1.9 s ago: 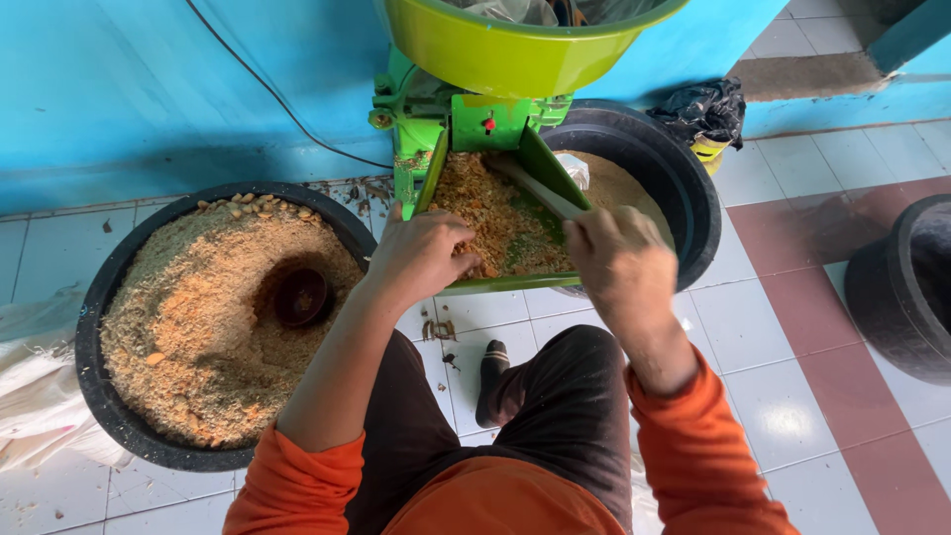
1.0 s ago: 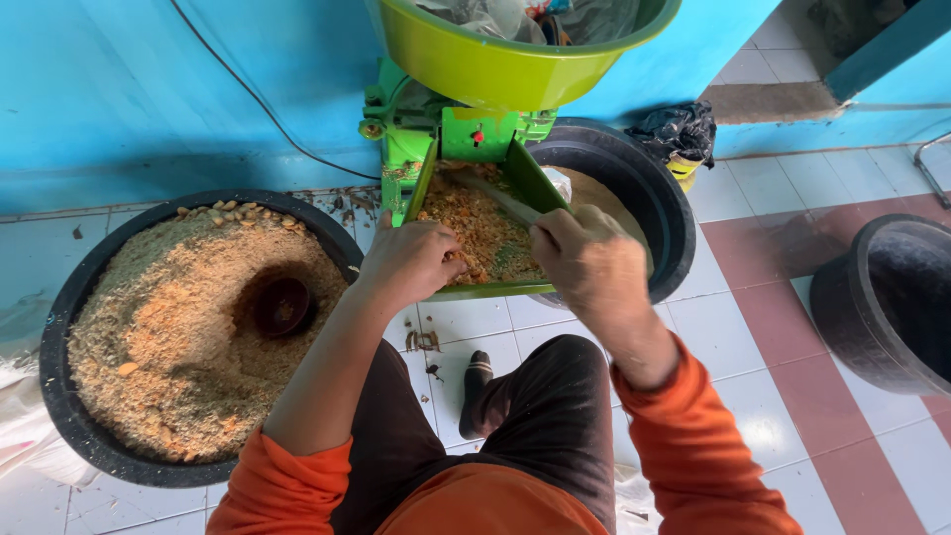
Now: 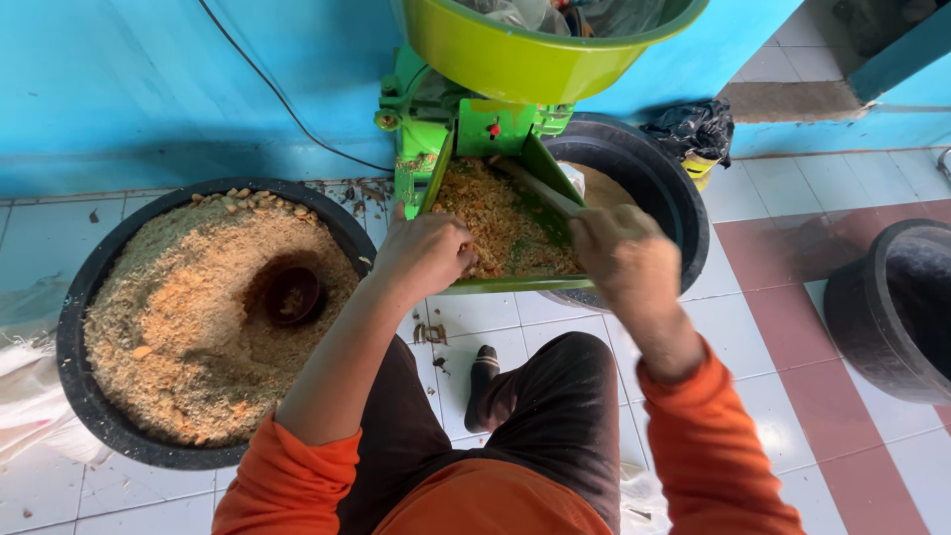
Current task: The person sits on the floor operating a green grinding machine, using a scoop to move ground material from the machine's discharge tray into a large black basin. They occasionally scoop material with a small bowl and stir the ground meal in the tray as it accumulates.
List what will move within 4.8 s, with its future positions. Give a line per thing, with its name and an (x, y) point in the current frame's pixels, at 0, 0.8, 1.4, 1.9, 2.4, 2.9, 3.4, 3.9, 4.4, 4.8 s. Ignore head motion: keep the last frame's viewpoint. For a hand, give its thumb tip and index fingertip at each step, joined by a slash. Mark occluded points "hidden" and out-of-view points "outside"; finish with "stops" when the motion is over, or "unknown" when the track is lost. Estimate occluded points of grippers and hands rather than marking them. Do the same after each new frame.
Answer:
long flat spatula: (550, 195) (522, 204) (574, 222) (572, 210) (622, 226) (741, 277) (640, 281) (630, 223) (558, 197) (564, 199)
left hand: (469, 257)/(467, 247) (469, 256)/(466, 244) (468, 255)/(465, 256) (473, 260)/(470, 249) (488, 269)/(495, 251) (537, 263)/(548, 248) (421, 273)/(440, 249) (430, 207)/(431, 215) (429, 211)/(436, 222) (434, 208)/(449, 209)
right hand: (583, 221)/(591, 225) (552, 234)/(564, 238) (607, 250)/(619, 256) (604, 237)/(613, 236) (670, 250)/(682, 246) (865, 329)/(865, 310) (732, 307)/(737, 291) (664, 226)/(681, 232) (582, 219)/(604, 228) (591, 215)/(607, 224)

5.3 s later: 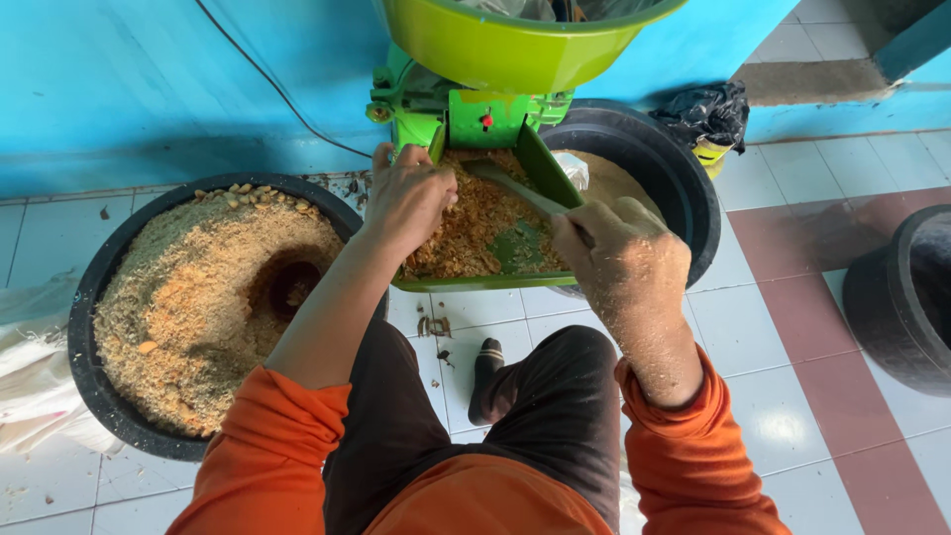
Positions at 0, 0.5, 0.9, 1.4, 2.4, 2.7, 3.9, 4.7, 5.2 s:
long flat spatula: (532, 196) (570, 210) (518, 186) (527, 195) (512, 215) (508, 200) (680, 244) (586, 212) (539, 183)
left hand: (452, 196)/(447, 198) (435, 178)/(453, 179) (437, 197)/(442, 205) (425, 211)/(425, 225) (432, 233)/(444, 225) (429, 233)/(445, 223) (530, 277)/(565, 273) (462, 225)/(429, 238) (457, 231)/(448, 228)
right hand: (552, 218)/(565, 223) (592, 229)/(609, 239) (542, 209)/(558, 219) (561, 221)/(580, 226) (537, 232)/(557, 248) (525, 221)/(539, 227) (751, 271)/(772, 263) (610, 226)/(625, 232) (563, 205)/(578, 212)

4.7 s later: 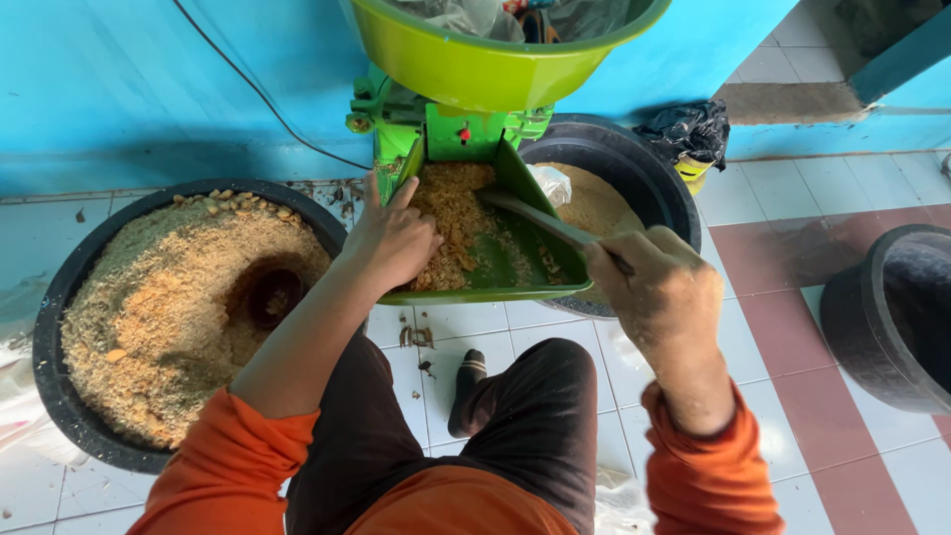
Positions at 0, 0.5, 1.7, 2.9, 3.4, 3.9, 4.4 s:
long flat spatula: (559, 227) (514, 198) (551, 230) (558, 269) (510, 251) (582, 239) (531, 314)
left hand: (440, 237)/(407, 249) (435, 242)/(427, 239) (408, 271)/(415, 246) (412, 227)/(430, 228) (424, 246)/(436, 243) (421, 269)/(436, 257) (390, 262)/(384, 246)
right hand: (582, 242)/(596, 248) (537, 220)/(551, 227) (582, 256)/(595, 265) (604, 300)/(619, 306) (554, 278)/(569, 287) (632, 273)/(646, 282) (605, 353)/(618, 337)

